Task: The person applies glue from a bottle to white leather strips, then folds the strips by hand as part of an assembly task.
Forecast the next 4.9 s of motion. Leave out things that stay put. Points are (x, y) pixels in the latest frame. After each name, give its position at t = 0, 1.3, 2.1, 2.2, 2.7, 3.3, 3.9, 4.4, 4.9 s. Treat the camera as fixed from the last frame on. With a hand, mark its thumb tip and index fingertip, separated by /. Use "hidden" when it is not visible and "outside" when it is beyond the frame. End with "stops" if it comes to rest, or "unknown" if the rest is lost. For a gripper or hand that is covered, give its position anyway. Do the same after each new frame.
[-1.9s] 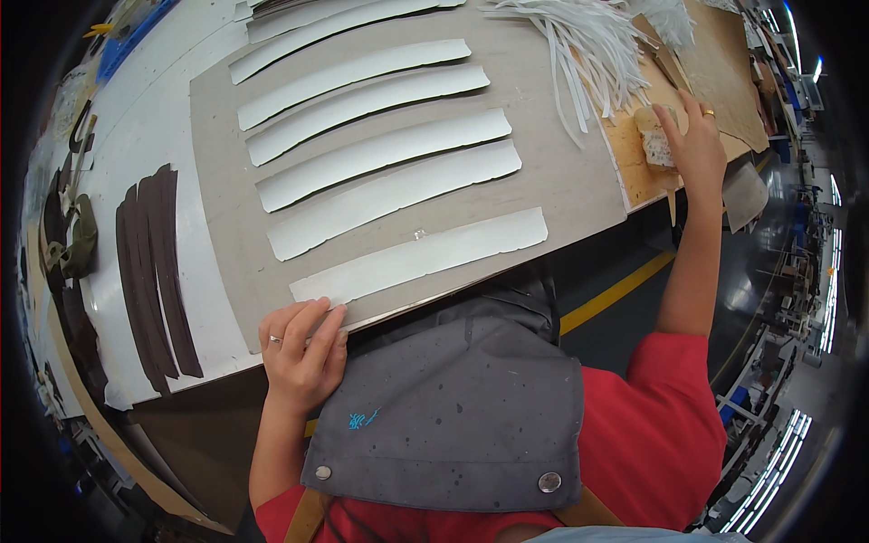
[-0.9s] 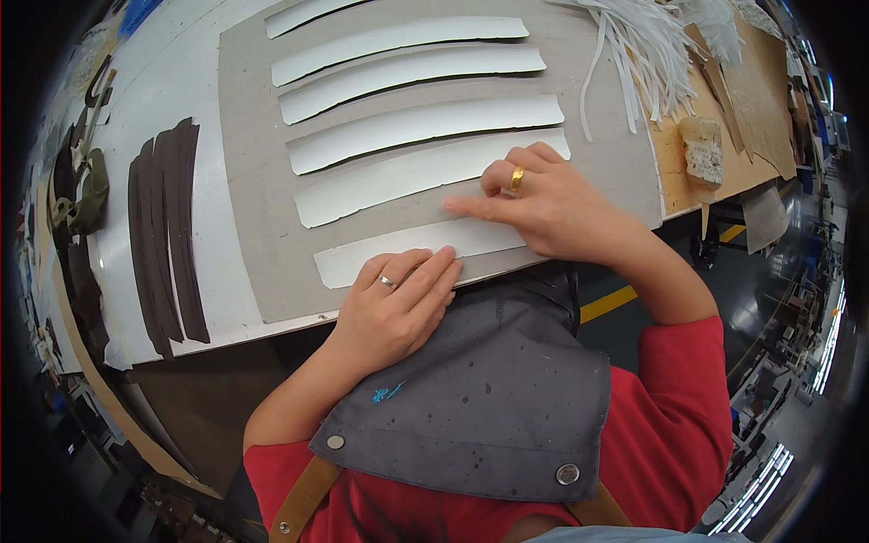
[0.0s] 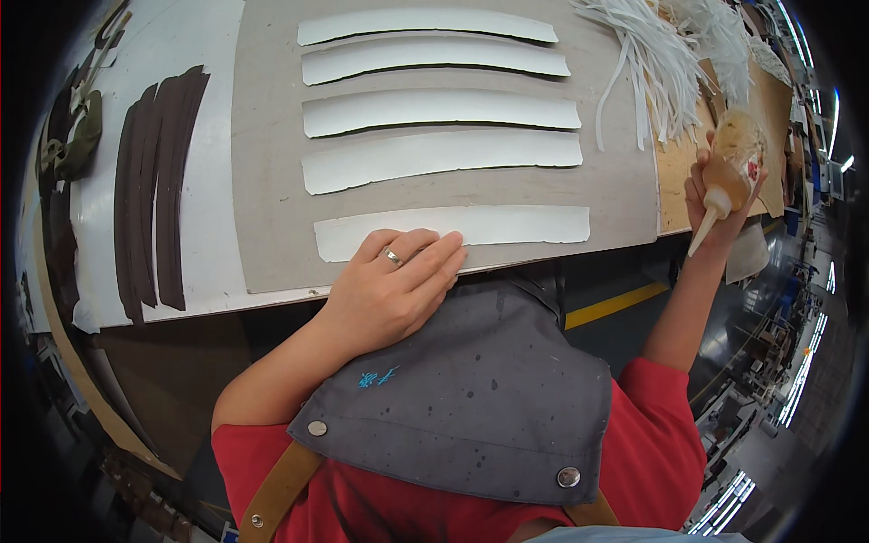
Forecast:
glue squeeze bottle: (730, 166) (688, 135) (696, 164) stops
thin white tape strip: (612, 79) (612, 79) (612, 79) (612, 79) (612, 79) (698, 138) (470, 228) (447, 229) (517, 259)
left hand: (436, 278)/(459, 253) (429, 279)/(453, 254) (431, 279)/(451, 256) (433, 278)/(451, 255) (425, 276)/(448, 254) (421, 256)/(446, 229) (413, 238)/(421, 226) (382, 231)/(389, 218) (492, 254)/(520, 212)
right hand: (758, 169)/(708, 130) (690, 177)/(669, 110) (483, 228)/(458, 193) (476, 237)/(448, 205) (636, 170)/(636, 162) (688, 117)/(691, 100) (517, 248)/(499, 214) (509, 233)/(501, 219) (507, 241)/(492, 210)

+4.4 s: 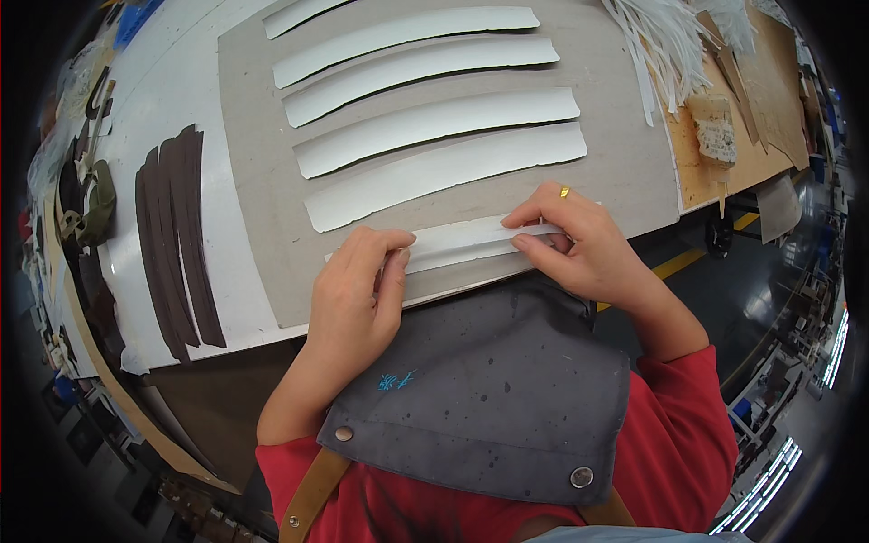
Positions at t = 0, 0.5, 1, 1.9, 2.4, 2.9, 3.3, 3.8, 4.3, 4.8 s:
thin white tape strip: (462, 246) (523, 280) (487, 239) (454, 230) (454, 230) (468, 228) (473, 227) (461, 228) stops
left hand: (399, 257)/(403, 244) (492, 291)/(515, 246) (438, 265)/(450, 253) (393, 247)/(394, 242) (395, 250)/(393, 246) (454, 275)/(463, 251) (452, 278)/(458, 253) (454, 285)/(462, 256) (379, 301)/(375, 279) (383, 303)/(377, 276)
right hand: (525, 240)/(515, 227) (517, 259)/(493, 237) (525, 238)/(519, 217) (499, 227)/(508, 223) (503, 223)/(507, 219) (506, 227)/(516, 223) (581, 212)/(585, 208) (588, 209)/(593, 200) (441, 273)/(406, 262) (448, 275)/(413, 264)

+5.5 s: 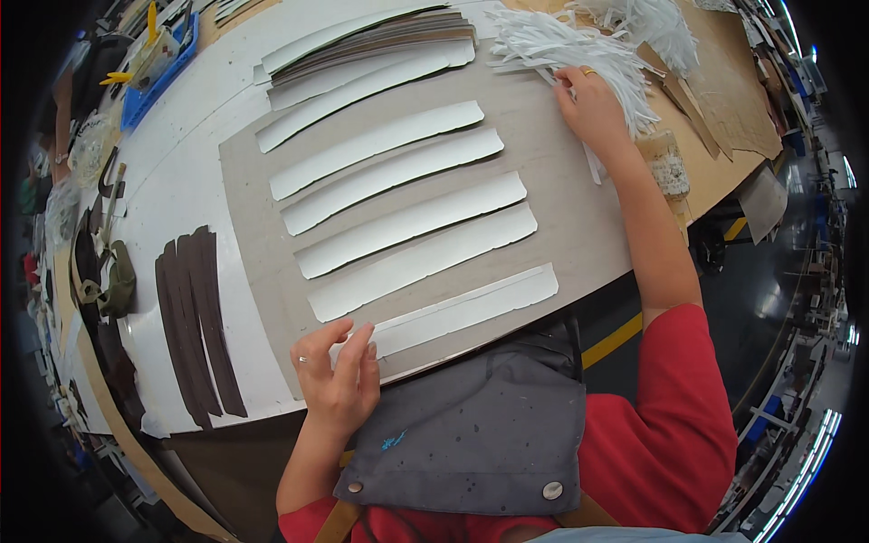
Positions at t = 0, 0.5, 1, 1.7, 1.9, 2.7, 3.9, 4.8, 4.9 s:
thin white tape strip: (569, 95) (568, 101) (469, 235) (413, 253) (413, 252) (419, 251) (402, 255) (421, 259) (421, 259)
left hand: (364, 347)/(366, 326) (387, 304)/(388, 277) (398, 289)/(406, 272) (367, 281)/(365, 271) (366, 278)/(362, 271) (423, 300)/(422, 276) (423, 321)/(421, 294) (338, 315)/(332, 295) (337, 313)/(330, 292)
right hand: (559, 87)/(560, 78) (566, 116)/(557, 107) (451, 253)/(446, 245) (460, 240)/(458, 236) (458, 243)/(460, 236) (458, 244)/(460, 237) (423, 283)/(408, 270) (569, 118)/(573, 109) (569, 114)/(573, 106)

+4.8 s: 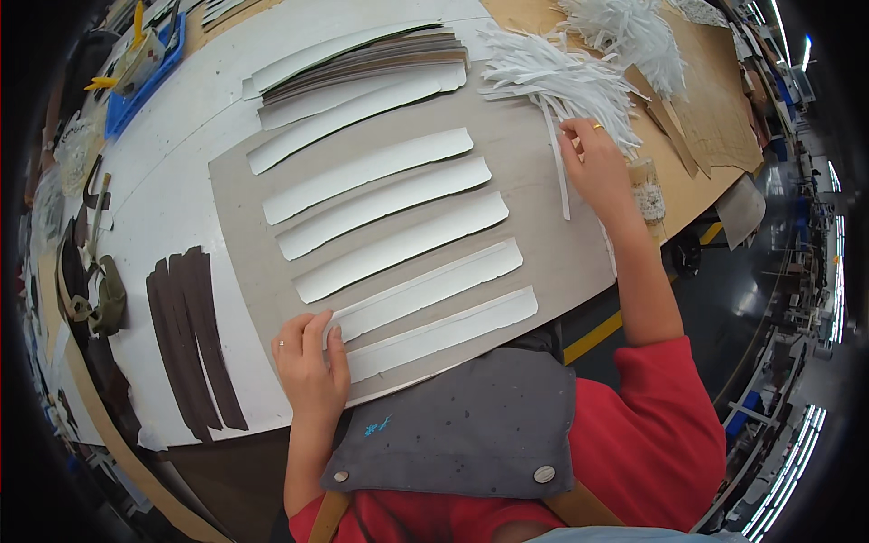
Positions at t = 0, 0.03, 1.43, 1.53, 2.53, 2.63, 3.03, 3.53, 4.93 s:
wide white leather strip: (403, 243) (403, 243) (403, 243) (403, 243) (403, 243) (403, 243) (403, 243) (403, 243) (424, 281)
thin white tape strip: (558, 147) (559, 145) (398, 239) (398, 239) (402, 237) (403, 237) (402, 238) (393, 239) (420, 270)
left hand: (335, 333)/(329, 314) (333, 331)/(327, 312) (352, 266)/(352, 258) (351, 266)/(349, 258) (401, 282)/(400, 261) (401, 283)/(398, 261) (399, 285)/(396, 263) (393, 290)/(390, 266) (329, 327)/(322, 303)
right hand: (557, 144)/(561, 134) (557, 139)/(561, 131) (440, 230)/(440, 224) (440, 230)/(441, 225) (439, 230)/(441, 226) (448, 227)/(450, 221) (493, 210)/(494, 205) (507, 205)/(506, 189) (469, 194)/(464, 177)

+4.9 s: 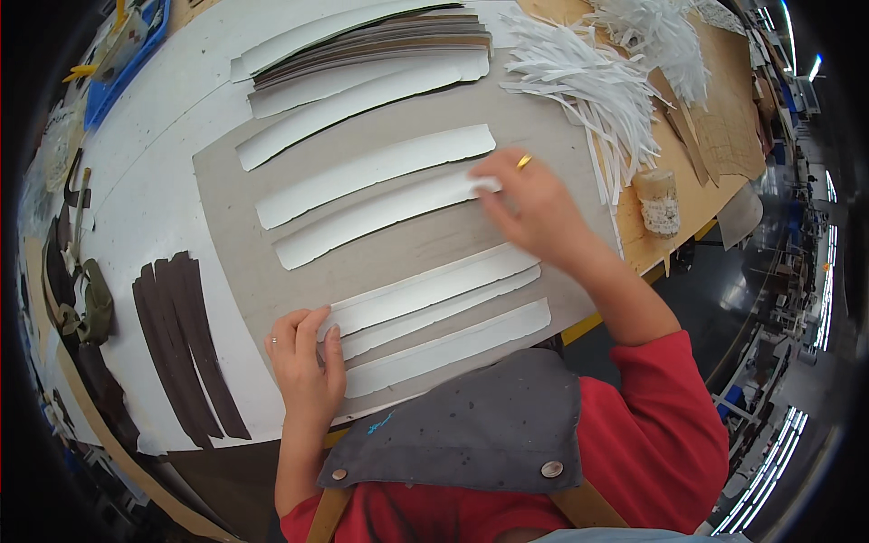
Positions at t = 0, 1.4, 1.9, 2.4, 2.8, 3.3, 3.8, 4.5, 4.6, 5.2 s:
thin white tape strip: hidden (465, 211) (435, 236) (420, 266) (391, 224) (384, 217) (384, 217) (391, 213) stops
left hand: (333, 335)/(325, 311) (430, 261)/(443, 240) (427, 259)/(429, 261) (396, 277)/(407, 257) (343, 253)/(342, 242) (333, 244)/(330, 234) (332, 245)/(333, 236) (387, 260)/(388, 241) stops
right hand: (485, 198)/(482, 179) (476, 180)/(447, 170) (440, 222)/(415, 211) (436, 271)/(431, 260) (424, 208)/(427, 204) (415, 204)/(422, 202) (416, 205)/(424, 203) (419, 201)/(426, 199) (434, 197)/(440, 193) (488, 177)/(492, 172)

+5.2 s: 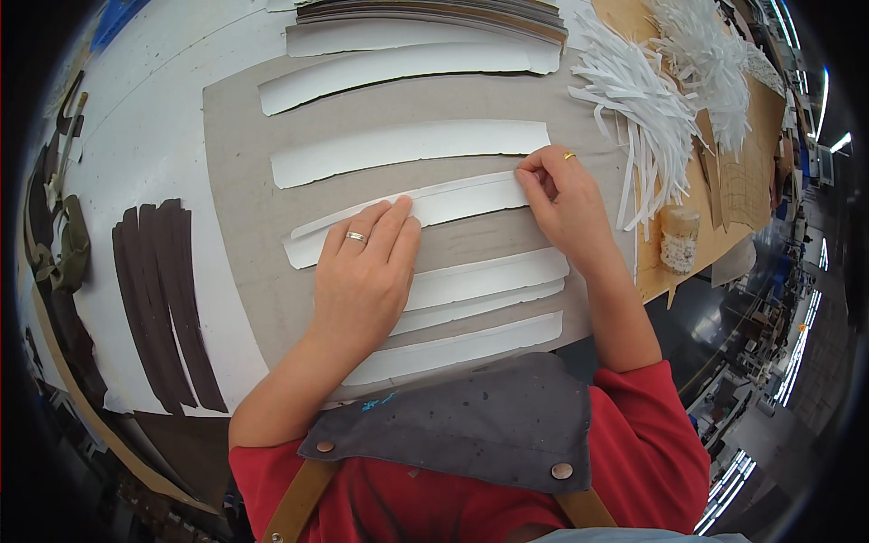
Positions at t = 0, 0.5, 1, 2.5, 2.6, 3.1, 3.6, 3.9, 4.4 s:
wide white leather strip: (425, 208) (400, 220) (395, 222) (391, 217) (391, 217) (394, 218) (412, 223) (419, 226) (424, 245)
thin white tape strip: (422, 191) (406, 195) (407, 197) (403, 199) (403, 199) (402, 198) (417, 198) (422, 199) (414, 223)
left hand: (403, 245)/(410, 222) (383, 271)/(381, 240) (342, 281)/(331, 253) (351, 280)/(322, 232) (350, 278)/(322, 231) (342, 270)/(321, 233) (309, 272)/(299, 245) (309, 273)/(304, 248) (318, 279)/(322, 250)
right hand: (527, 174)/(532, 170) (436, 227)/(423, 195) (388, 240)/(358, 217) (409, 242)/(361, 217) (408, 241)/(360, 216) (435, 231)/(396, 202) (480, 213)/(469, 189) (482, 216)/(474, 192) (486, 243)/(483, 221)

